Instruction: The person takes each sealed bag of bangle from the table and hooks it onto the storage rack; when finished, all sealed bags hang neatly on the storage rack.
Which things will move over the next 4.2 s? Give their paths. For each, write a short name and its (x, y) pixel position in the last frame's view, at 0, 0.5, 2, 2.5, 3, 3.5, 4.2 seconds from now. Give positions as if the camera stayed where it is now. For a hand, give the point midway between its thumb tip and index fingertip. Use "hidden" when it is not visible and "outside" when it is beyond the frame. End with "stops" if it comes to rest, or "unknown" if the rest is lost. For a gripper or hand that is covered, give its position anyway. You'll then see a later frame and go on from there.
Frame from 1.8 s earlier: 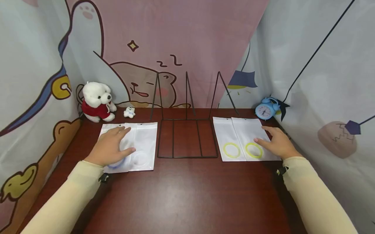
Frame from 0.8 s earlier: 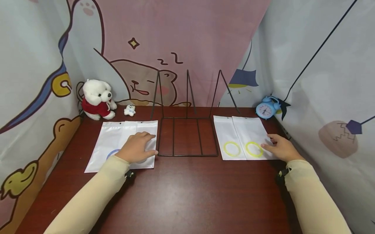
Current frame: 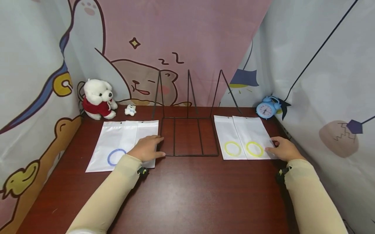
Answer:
white sealed bag with yellow bangle: (253, 137) (253, 137) (256, 133) (251, 129) (247, 123) (245, 125) (245, 131)
right hand: (274, 145) (275, 144) (279, 140) (273, 134) (264, 128) (260, 128) (258, 130)

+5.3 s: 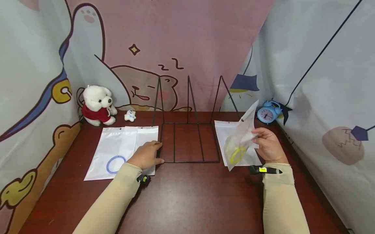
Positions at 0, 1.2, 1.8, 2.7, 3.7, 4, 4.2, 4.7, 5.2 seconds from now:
white sealed bag with yellow bangle: (241, 137) (234, 137) (229, 130) (229, 111) (228, 104) (226, 105) (225, 105) (222, 101) (222, 101)
right hand: (257, 136) (246, 144) (245, 138) (248, 127) (246, 126) (246, 126) (246, 126) (251, 129) (254, 146)

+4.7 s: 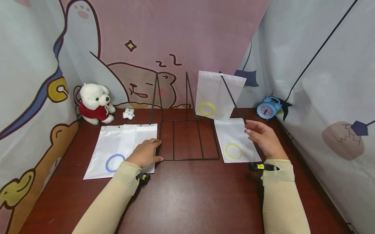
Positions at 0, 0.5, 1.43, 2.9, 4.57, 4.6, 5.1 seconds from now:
white sealed bag with yellow bangle: (236, 140) (236, 140) (235, 140) (235, 141) (262, 115) (264, 116) (271, 115)
right hand: (251, 125) (254, 142) (252, 148) (251, 145) (277, 127) (278, 128) (283, 127)

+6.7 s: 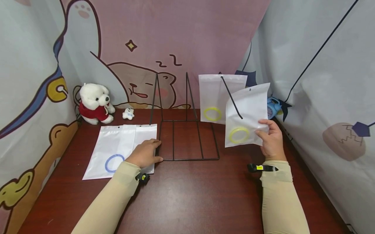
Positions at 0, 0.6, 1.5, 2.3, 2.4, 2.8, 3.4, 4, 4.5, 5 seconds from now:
white sealed bag with yellow bangle: (247, 116) (244, 117) (216, 130) (209, 136) (208, 135) (205, 131) (202, 133) (199, 133) (199, 123) (198, 113)
right hand: (261, 125) (259, 125) (235, 136) (230, 141) (229, 140) (227, 136) (221, 142) (218, 145) (220, 136) (222, 131)

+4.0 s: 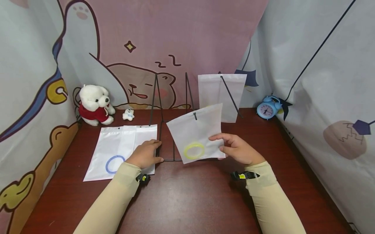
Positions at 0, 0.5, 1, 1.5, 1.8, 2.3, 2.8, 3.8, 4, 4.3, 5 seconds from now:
white sealed bag with yellow bangle: (199, 133) (199, 123) (197, 113) (197, 111) (196, 112) (195, 108) (194, 107) (190, 105) stops
right hand: (218, 145) (220, 136) (222, 130) (221, 130) (219, 131) (219, 129) (216, 130) (217, 133) (220, 141) (221, 148) (220, 148)

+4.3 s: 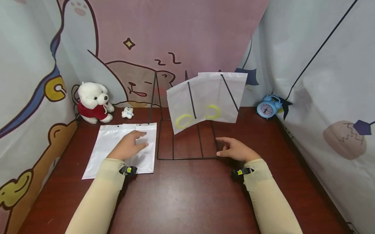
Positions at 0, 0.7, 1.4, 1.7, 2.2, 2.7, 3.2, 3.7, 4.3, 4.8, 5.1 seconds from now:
white sealed bag with blue bangle: (109, 148) (109, 148) (112, 150) (113, 150) (115, 150) (117, 144) (119, 141) (123, 139) (128, 144) (132, 146) (133, 142)
left hand: (150, 138) (106, 138) (104, 144) (103, 145) (108, 143) (110, 133) (110, 127) (113, 126) (118, 133) (120, 135) (123, 134)

